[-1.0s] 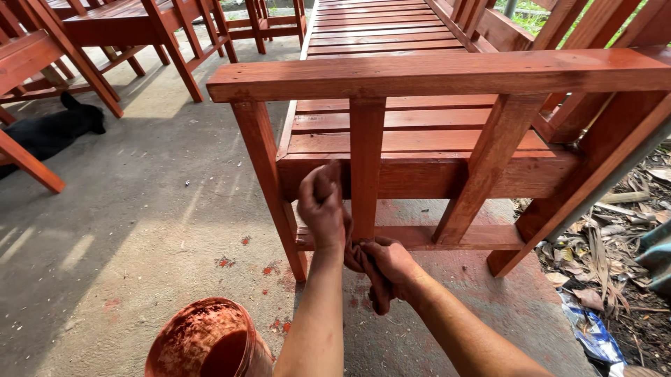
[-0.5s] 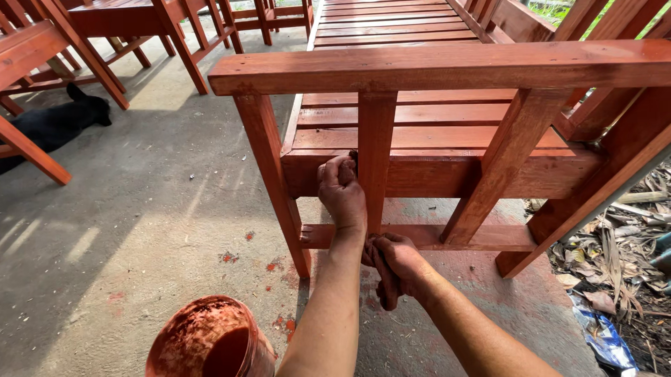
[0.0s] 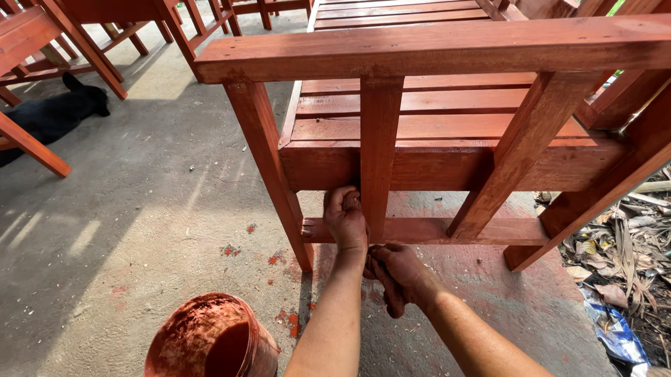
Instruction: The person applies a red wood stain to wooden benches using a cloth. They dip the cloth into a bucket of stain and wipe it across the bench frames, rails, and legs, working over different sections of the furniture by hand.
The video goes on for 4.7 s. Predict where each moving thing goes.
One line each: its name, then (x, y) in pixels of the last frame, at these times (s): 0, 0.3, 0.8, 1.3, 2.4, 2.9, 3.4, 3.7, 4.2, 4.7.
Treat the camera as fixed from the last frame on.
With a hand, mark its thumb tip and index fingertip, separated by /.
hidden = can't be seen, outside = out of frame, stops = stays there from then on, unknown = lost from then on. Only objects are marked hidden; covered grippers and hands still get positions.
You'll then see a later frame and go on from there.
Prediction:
red-stained cloth: (388, 283) (393, 294) (434, 283) (497, 232) (510, 224) (490, 242) (456, 265) (421, 262) (382, 225) (384, 228)
left hand: (352, 200)/(355, 194) (353, 232)/(359, 235) (412, 240)/(413, 238) (470, 235)/(472, 227) (503, 230)/(505, 233) (482, 229)/(487, 227) (444, 241)/(439, 236) (401, 233)/(409, 232) (355, 212)/(361, 202) (361, 212)/(368, 206)
right hand: (374, 248)/(368, 255) (377, 260)/(373, 269) (452, 253)/(449, 253) (527, 197)/(532, 192) (528, 172)/(531, 156) (506, 180)/(511, 176) (481, 218)/(486, 221) (437, 199)/(438, 193) (382, 141)/(384, 132) (385, 164)/(388, 160)

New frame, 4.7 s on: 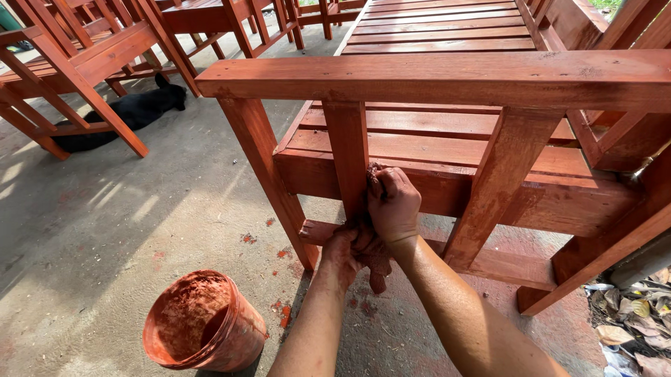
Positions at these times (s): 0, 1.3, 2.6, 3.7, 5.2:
red-stained cloth: (372, 243) (407, 221) (509, 183) (473, 272) (542, 230)
left hand: (358, 223)/(367, 219) (378, 226)/(373, 222) (481, 161)/(461, 152) (439, 233)/(443, 241) (505, 256)/(522, 243)
right hand: (374, 181)/(377, 177) (425, 190)/(437, 184) (524, 176)/(541, 128) (515, 247)/(510, 240) (517, 202)/(515, 172)

